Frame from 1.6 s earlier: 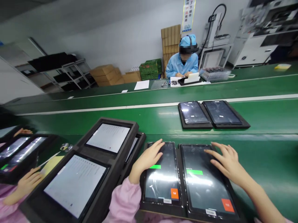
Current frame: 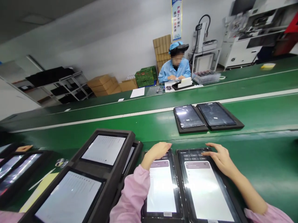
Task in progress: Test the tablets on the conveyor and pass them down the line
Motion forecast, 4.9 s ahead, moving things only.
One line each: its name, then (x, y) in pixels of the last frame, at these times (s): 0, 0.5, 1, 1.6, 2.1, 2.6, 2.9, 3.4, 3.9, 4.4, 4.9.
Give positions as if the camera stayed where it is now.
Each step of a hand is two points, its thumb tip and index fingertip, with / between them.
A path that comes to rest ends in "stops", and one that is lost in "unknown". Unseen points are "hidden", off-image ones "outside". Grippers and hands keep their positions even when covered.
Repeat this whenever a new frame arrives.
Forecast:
left hand: (167, 143)/(170, 146) (168, 140)/(168, 150) (175, 153)/(179, 153) (162, 153)/(167, 143) (163, 157)/(168, 147) (174, 160)/(171, 150) (174, 159)/(170, 149) (173, 157)/(170, 150) (156, 170)/(163, 146) (142, 159)/(150, 152) (175, 159)/(176, 144)
right hand: (211, 153)/(203, 153) (212, 145)/(208, 150) (211, 144)/(204, 149) (205, 154)/(198, 155) (206, 155)/(202, 158) (213, 165)/(214, 166) (214, 164)/(214, 165) (215, 163)/(213, 161) (220, 176)/(210, 178) (196, 203)/(189, 192) (212, 193)/(203, 185)

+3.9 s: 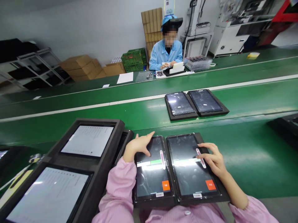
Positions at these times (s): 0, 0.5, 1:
left hand: (146, 157)/(154, 134) (131, 148)/(140, 141) (166, 145)/(167, 131)
right hand: (205, 157)/(197, 159) (184, 182)/(178, 173) (199, 172)/(190, 166)

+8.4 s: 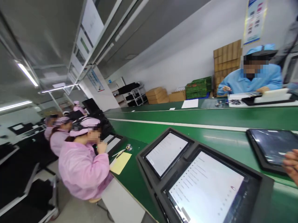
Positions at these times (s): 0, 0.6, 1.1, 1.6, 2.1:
black foam tray with two tablets: (185, 166) (181, 166) (220, 192) (236, 196) (232, 199)

